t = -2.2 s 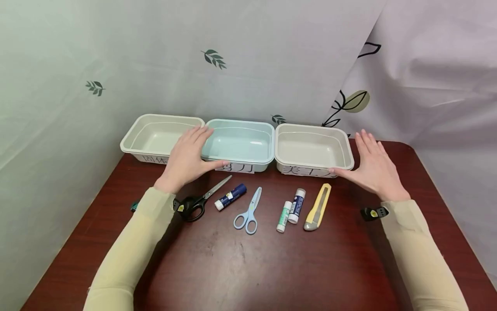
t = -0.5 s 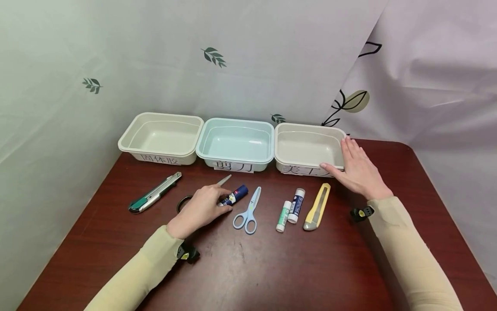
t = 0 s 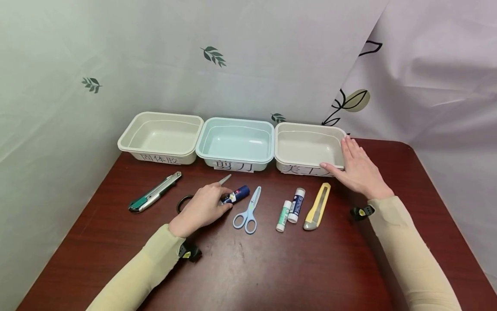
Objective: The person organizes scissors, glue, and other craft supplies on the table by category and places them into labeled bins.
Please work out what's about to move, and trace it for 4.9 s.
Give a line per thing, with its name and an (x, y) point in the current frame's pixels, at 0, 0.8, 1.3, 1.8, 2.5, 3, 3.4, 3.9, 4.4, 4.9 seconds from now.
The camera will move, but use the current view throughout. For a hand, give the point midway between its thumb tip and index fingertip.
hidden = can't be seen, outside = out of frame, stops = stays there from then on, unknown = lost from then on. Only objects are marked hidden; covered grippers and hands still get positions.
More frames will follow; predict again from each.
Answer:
glue stick with dark blue cap: (235, 196) (201, 146) (176, 128) (184, 143) (189, 144) stops
left hand: (228, 200) (193, 151) (169, 131) (168, 128) (181, 131) (220, 151) (249, 173) (273, 196) (286, 222) (285, 216)

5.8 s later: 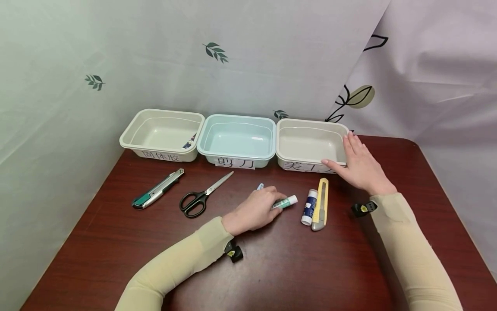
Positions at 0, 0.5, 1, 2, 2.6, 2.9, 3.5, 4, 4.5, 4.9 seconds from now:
green and white glue stick: (285, 203) (278, 186) (250, 155) (175, 125) (182, 143) stops
left hand: (282, 205) (275, 187) (247, 155) (168, 122) (163, 116) (171, 117) (204, 124) (239, 143) (266, 162) (280, 178)

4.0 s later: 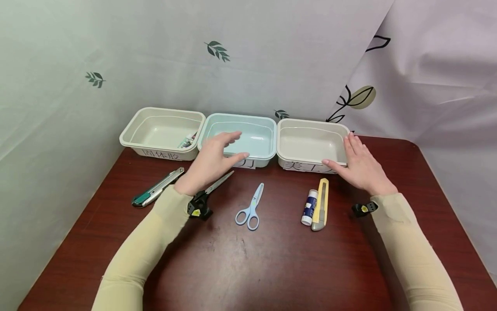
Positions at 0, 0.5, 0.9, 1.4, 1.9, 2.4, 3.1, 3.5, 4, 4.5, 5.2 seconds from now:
blue glue stick with white ends: (310, 207) (310, 207) (310, 207) (310, 207) (310, 207) (310, 207) (310, 209) (311, 208) (307, 206) (300, 198) (287, 195)
left hand: (241, 143) (267, 162) (281, 178) (297, 200) (312, 210) (312, 206) (312, 210) (314, 210) (310, 208) (302, 200) (290, 195)

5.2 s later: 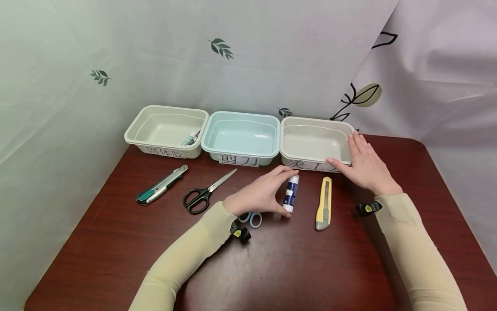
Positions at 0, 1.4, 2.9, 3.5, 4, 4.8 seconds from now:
blue glue stick with white ends: (290, 194) (266, 187) (240, 158) (226, 153) (209, 145) (179, 125)
left hand: (293, 194) (267, 187) (238, 157) (224, 152) (206, 144) (174, 121)

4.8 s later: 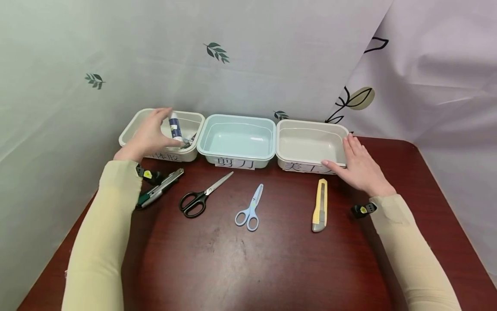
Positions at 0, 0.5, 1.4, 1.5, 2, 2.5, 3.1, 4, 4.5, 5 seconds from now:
blue glue stick with white ends: (175, 128) (164, 140) stops
left hand: (169, 125) (164, 121) (178, 132) (181, 134) (195, 149) (199, 168) (198, 187) (194, 202) stops

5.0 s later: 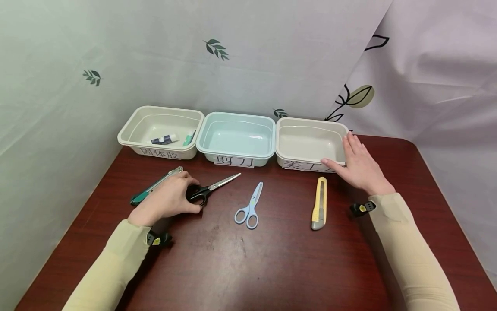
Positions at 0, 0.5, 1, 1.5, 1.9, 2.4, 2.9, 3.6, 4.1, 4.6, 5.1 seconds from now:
black-handled scissors: (208, 190) (209, 190) (210, 189) (214, 185) (218, 182) (222, 177) (226, 170) (231, 147) (232, 133) (233, 133) (234, 142)
left hand: (193, 198) (193, 198) (195, 194) (201, 189) (204, 187) (209, 183) (212, 174) (216, 150) (218, 135) (219, 134) (220, 126)

